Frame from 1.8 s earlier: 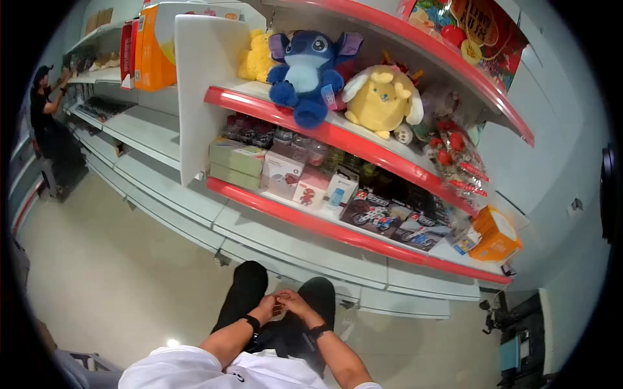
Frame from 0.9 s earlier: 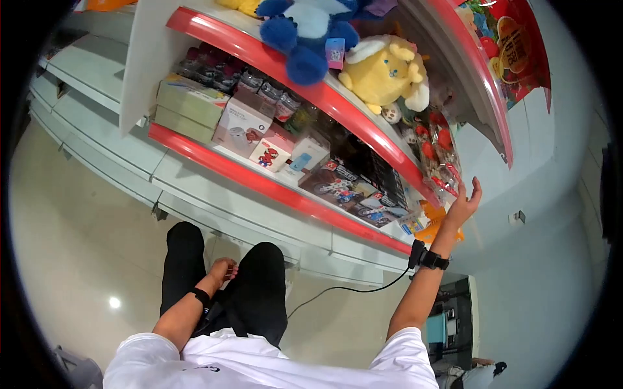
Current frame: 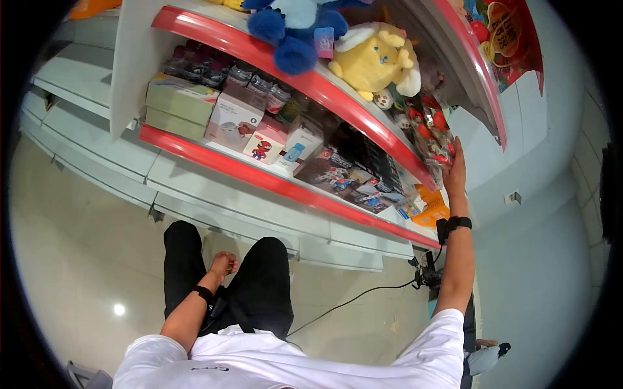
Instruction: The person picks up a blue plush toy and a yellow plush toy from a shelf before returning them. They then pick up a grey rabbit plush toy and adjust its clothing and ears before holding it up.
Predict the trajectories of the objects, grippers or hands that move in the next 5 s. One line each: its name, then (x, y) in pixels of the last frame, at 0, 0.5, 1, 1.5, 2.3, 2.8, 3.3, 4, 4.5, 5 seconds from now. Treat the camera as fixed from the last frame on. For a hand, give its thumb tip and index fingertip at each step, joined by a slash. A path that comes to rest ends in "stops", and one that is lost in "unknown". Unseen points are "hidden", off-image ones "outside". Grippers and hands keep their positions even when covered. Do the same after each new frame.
clear bag of red toys: (431, 131) (431, 126) (473, 133) (316, 302) (312, 218) (311, 221) (314, 219) (319, 216) stops
left hand: (233, 254)/(233, 254) (231, 255)/(233, 257) (229, 252)/(230, 256) (229, 251)/(230, 254) (224, 250)/(225, 255) (224, 251)/(225, 255) (234, 251)/(235, 252) (247, 253)/(248, 252) (237, 253)/(239, 256) (227, 250)/(228, 251)
right hand: (440, 160)/(453, 134) (451, 147)/(455, 127) (492, 159)/(507, 144) (339, 298)/(332, 290) (321, 247)/(321, 229) (303, 230)/(311, 224) (321, 211)/(318, 211) (323, 231)/(313, 231) (428, 186)/(451, 174) (438, 167)/(443, 150)

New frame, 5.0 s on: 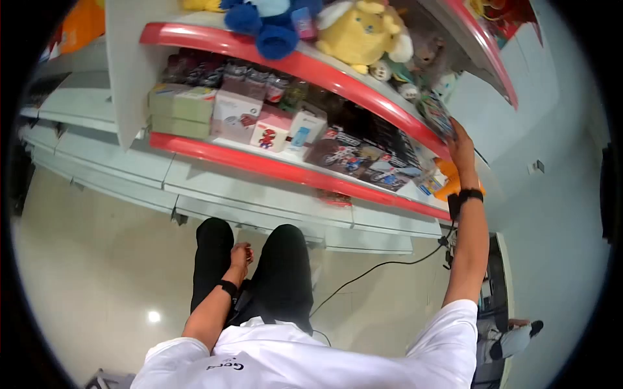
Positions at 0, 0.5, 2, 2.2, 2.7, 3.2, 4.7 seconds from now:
clear bag of green toys: (434, 112) (477, 157) hidden hidden hidden hidden hidden
blue Stitch plush toy: (268, 18) (268, 18) (268, 18) (268, 18) (268, 18) outside (272, 296)
left hand: (246, 241)/(248, 243) (245, 241)/(246, 244) (251, 236)/(257, 243) (256, 238)/(258, 238) (221, 111)/(220, 104) (260, 28)/(251, 7) (261, 272)/(269, 255)
right hand: (449, 134)/(451, 115) (473, 178)/(474, 175) (340, 183)/(340, 182) (339, 193)/(338, 192) (318, 187)/(316, 182) (307, 174)/(306, 165) (284, 276)/(287, 246)

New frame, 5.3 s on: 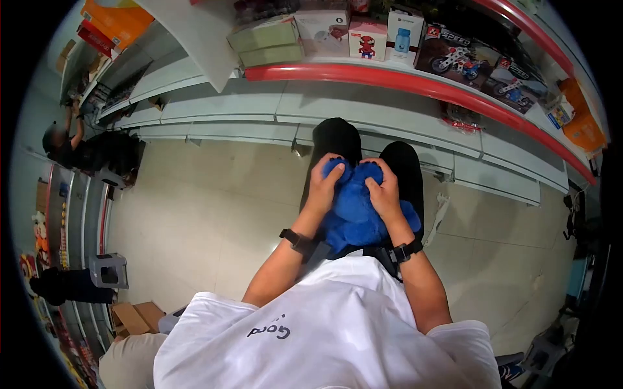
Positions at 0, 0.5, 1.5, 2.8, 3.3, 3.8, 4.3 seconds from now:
blue Stitch plush toy: (358, 209) (361, 210) (366, 203) (371, 194) stops
left hand: (342, 162)/(343, 160) (351, 168)/(349, 166) (356, 160)/(359, 164) (367, 168)/(375, 158) (367, 164)/(370, 149) (363, 166)/(376, 153) (371, 155)/(373, 147)
right hand: (368, 175)/(364, 159) (367, 173)/(370, 159) (387, 170)/(379, 164) (387, 171)/(386, 159) (390, 157)/(392, 144) (387, 167)/(383, 149) (388, 159)/(384, 149)

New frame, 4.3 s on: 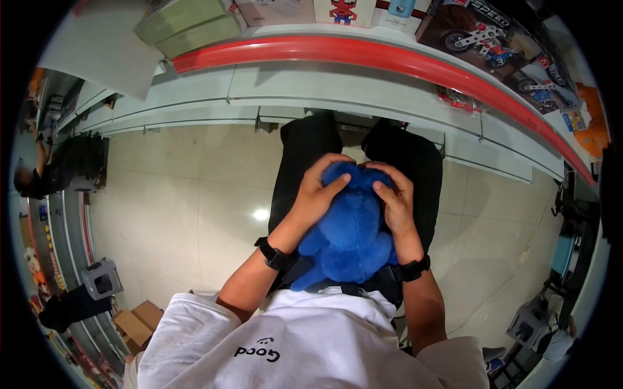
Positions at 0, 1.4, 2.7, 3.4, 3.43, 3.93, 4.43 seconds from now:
blue Stitch plush toy: (350, 229) (350, 236) (349, 240) (346, 241) (347, 242) (347, 241) (342, 241)
left hand: (349, 174)/(352, 162) (353, 196)/(359, 183) stops

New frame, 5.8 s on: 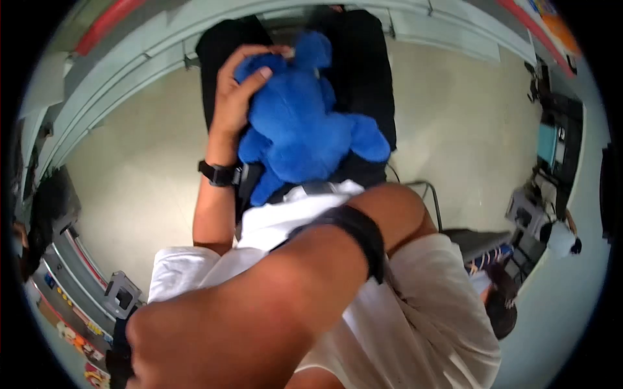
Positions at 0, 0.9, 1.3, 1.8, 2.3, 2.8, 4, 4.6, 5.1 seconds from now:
blue Stitch plush toy: (297, 122) (294, 123) (292, 123) (293, 137) (288, 132) (289, 131) (285, 112) (281, 116) (284, 122)
left hand: (272, 70)/(277, 51) (278, 80)/(269, 53) (277, 78)/(269, 48) (267, 93)/(265, 69) (265, 93)/(260, 69) (262, 90)/(255, 66) (261, 59)/(255, 36) (252, 60)/(264, 54) (251, 48)/(266, 62)

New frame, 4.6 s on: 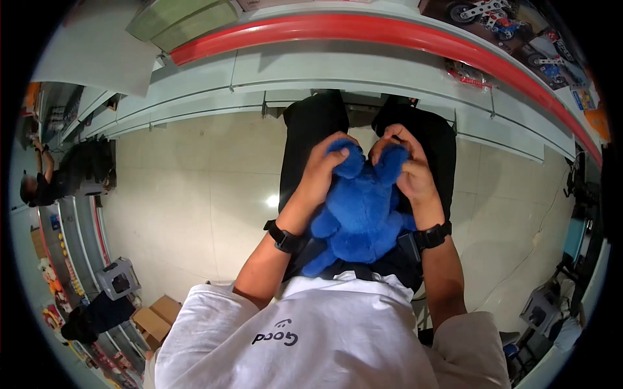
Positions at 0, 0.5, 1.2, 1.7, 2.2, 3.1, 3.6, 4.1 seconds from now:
blue Stitch plush toy: (360, 209) (360, 213) (356, 216) (354, 231) (347, 226) (352, 206) (348, 191) (349, 195)
left hand: (349, 151)/(358, 147) (350, 138)/(357, 154) (340, 139)/(355, 155) (330, 147)/(351, 162) (325, 157)/(340, 169) (337, 159)/(330, 130) (344, 151)/(336, 133) (324, 140)/(339, 142)
right hand: (398, 165)/(384, 146) (386, 163)/(371, 156) (378, 171)/(365, 151) (369, 181)/(359, 163) (354, 167)/(345, 151) (363, 151)/(364, 133) (356, 153)/(356, 138) (360, 150)/(358, 141)

